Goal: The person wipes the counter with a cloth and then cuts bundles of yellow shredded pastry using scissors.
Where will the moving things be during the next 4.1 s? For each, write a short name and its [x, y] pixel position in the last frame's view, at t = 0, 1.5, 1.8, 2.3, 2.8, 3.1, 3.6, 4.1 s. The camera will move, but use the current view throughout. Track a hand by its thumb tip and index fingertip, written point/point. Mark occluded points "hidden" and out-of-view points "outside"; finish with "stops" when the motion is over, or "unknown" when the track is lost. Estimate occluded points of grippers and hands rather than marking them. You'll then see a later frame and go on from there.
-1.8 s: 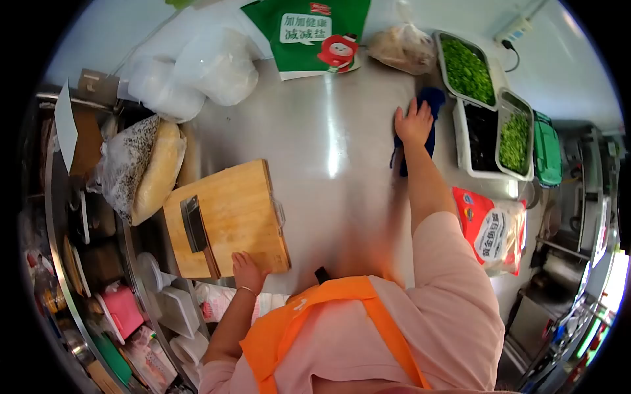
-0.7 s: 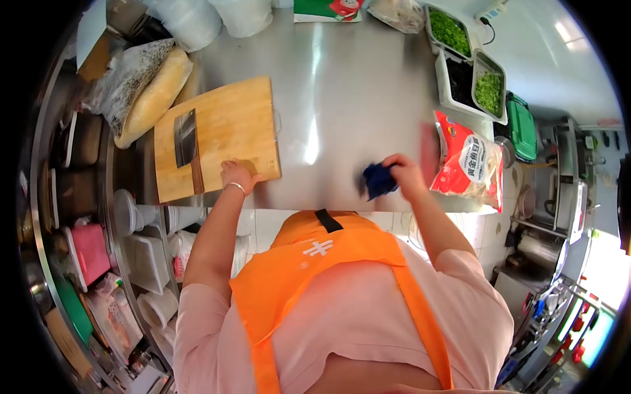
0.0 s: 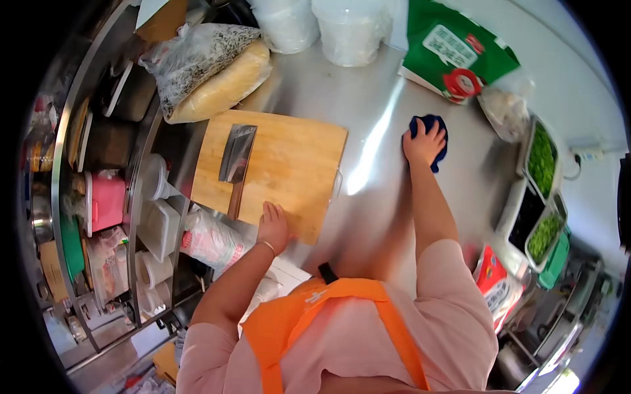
dark blue cloth: [429, 139] [386, 215] [382, 260] [385, 244] stops
wooden cutting board: [270, 173] [270, 173] [270, 173] [272, 173] [266, 182] [244, 180] [219, 169] [212, 165]
cleaver with wooden handle: [238, 164] [238, 164] [238, 164] [241, 166] [241, 180] [221, 174] [195, 160] [191, 154]
left hand: [294, 234]/[276, 203] [307, 246]/[296, 220] [291, 254]/[283, 230] [193, 187]/[176, 180] [195, 209]/[185, 204] [174, 202]/[179, 205] [170, 186]/[170, 183] [170, 176]/[171, 174]
right hand: [410, 130]/[420, 116] [375, 228]/[364, 226] [362, 270]/[360, 263] [320, 218]/[329, 215] [303, 213]/[326, 211] [280, 203]/[298, 200] [242, 194]/[252, 199] [233, 192]/[241, 198]

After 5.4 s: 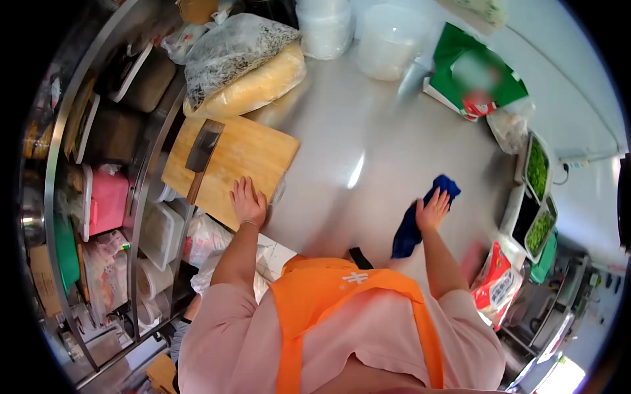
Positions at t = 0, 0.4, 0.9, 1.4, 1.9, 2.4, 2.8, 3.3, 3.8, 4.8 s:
dark blue cloth: [422, 214] [369, 119] [331, 147] [415, 215] [351, 230] [353, 322] [439, 308] [441, 228] [332, 181] [411, 171]
left hand: [259, 191]/[248, 175] [258, 191]/[248, 174] [258, 191]/[247, 175] [264, 251]/[255, 238] [283, 319]/[279, 312] [272, 338]/[270, 334] [290, 329]/[288, 323] [288, 335]/[285, 331] [308, 331]/[312, 325] [318, 340]/[316, 334]
right hand: [421, 198]/[439, 185] [355, 104]/[349, 87] [333, 166]/[315, 155] [438, 212]/[427, 193] [362, 236]/[352, 228] [369, 325]/[361, 317] [434, 312]/[457, 303] [424, 230]/[442, 214] [312, 206]/[306, 185] [421, 190]/[420, 173]

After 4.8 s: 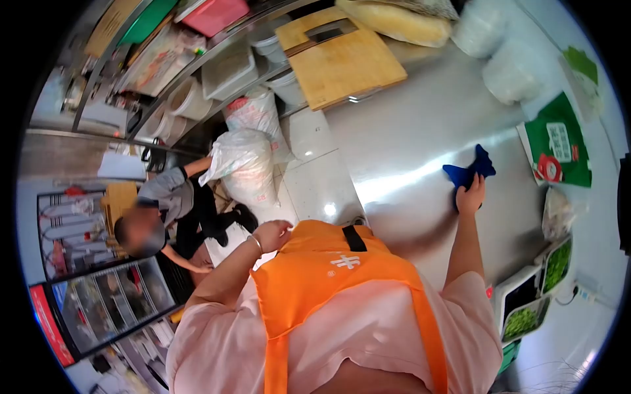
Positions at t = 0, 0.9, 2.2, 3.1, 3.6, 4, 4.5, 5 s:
dark blue cloth: [469, 170] [276, 221] [286, 84] stops
left hand: [288, 231]/[290, 226] [243, 247]/[247, 243] [259, 254]/[258, 254] [216, 225]/[219, 224] [218, 212]/[223, 210] [258, 202]/[264, 198] [299, 250]/[305, 247] [341, 274]/[343, 268]
right hand: [469, 185]/[478, 171] [308, 197]/[300, 194] [319, 83]/[327, 69] [297, 115]/[295, 106] [391, 114]/[398, 113] [403, 195]/[404, 189] [441, 282]/[441, 274] [450, 296]/[449, 288]

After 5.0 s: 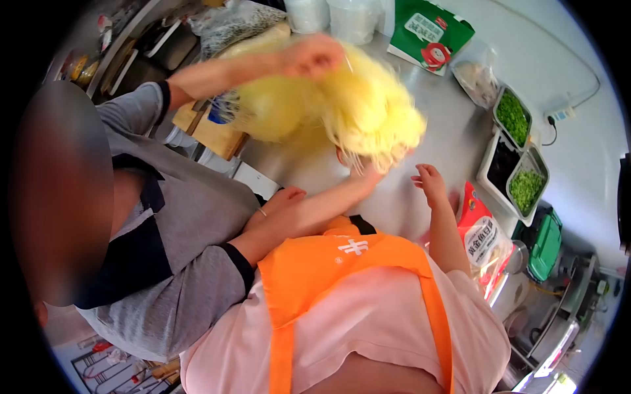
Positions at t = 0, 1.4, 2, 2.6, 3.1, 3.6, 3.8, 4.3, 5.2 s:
red-handled scissors: [343, 158] [343, 158] [376, 124] [397, 128] [357, 130] [365, 141] [390, 155] [380, 188] [370, 182]
left hand: [302, 194]/[305, 195] [318, 112]/[347, 136] [308, 104]/[338, 112] [299, 125]/[307, 128] [357, 141]/[354, 125] [331, 142]/[348, 135] [323, 125]/[330, 118] [339, 146]/[352, 132] [350, 130]/[362, 120]
right hand: [420, 164]/[416, 164] [401, 88]/[399, 96] [382, 107]/[371, 100] [399, 101]/[391, 102] [361, 110]/[358, 112] [346, 134]/[347, 133] [370, 144]/[370, 146] [367, 173]/[363, 174] [359, 173]/[362, 176]

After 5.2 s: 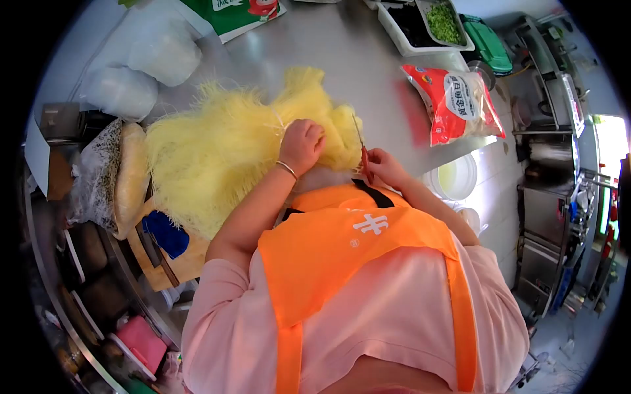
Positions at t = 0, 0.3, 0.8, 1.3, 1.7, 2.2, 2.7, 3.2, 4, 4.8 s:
red-handled scissors: [363, 150] [371, 152] [373, 152] [369, 156] [368, 150] [372, 148] [365, 147] [361, 146] [345, 148] [331, 161]
left hand: [321, 141]/[322, 125] [317, 150]/[324, 126] [316, 128]/[319, 107] [319, 127]/[324, 113] [312, 113]/[305, 99] [328, 123]/[329, 112] [330, 124]/[328, 117] [322, 118]/[318, 117] [315, 127]/[314, 121] [315, 137]/[318, 139]
right hand: [363, 159]/[362, 156] [371, 159]/[368, 158] [372, 159]/[371, 159] [369, 166]/[368, 164] [367, 161]/[366, 160] [371, 157]/[367, 155] [366, 158]/[362, 156] [359, 156]/[361, 157] [349, 151]/[348, 166] [330, 172]/[335, 171]

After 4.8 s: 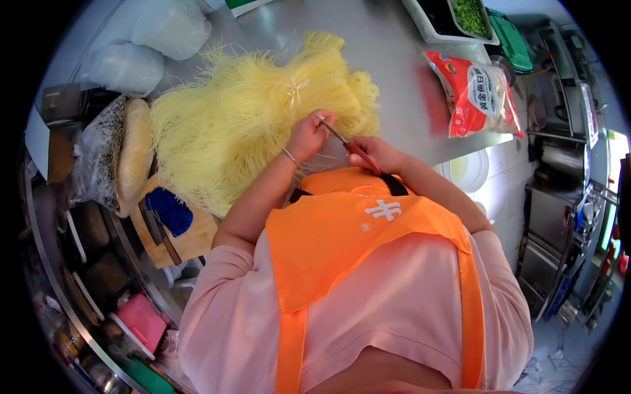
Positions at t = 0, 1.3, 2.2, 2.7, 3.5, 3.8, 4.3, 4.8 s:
red-handled scissors: [348, 145] [386, 137] [377, 150] [377, 149] [379, 147] [385, 146] [369, 140] [372, 147]
left hand: [332, 117]/[334, 119] [333, 122]/[333, 120] [311, 140]/[304, 140] [308, 147]/[301, 145] [347, 117]/[346, 113] [344, 113]/[342, 110] [341, 123]/[337, 121] [329, 143]/[327, 139]
right hand: [347, 155]/[351, 154] [380, 141]/[381, 147] [368, 152]/[380, 157] [371, 151]/[386, 159] [372, 153]/[385, 158] [381, 155]/[390, 156] [363, 150]/[373, 153] [367, 158]/[380, 160]

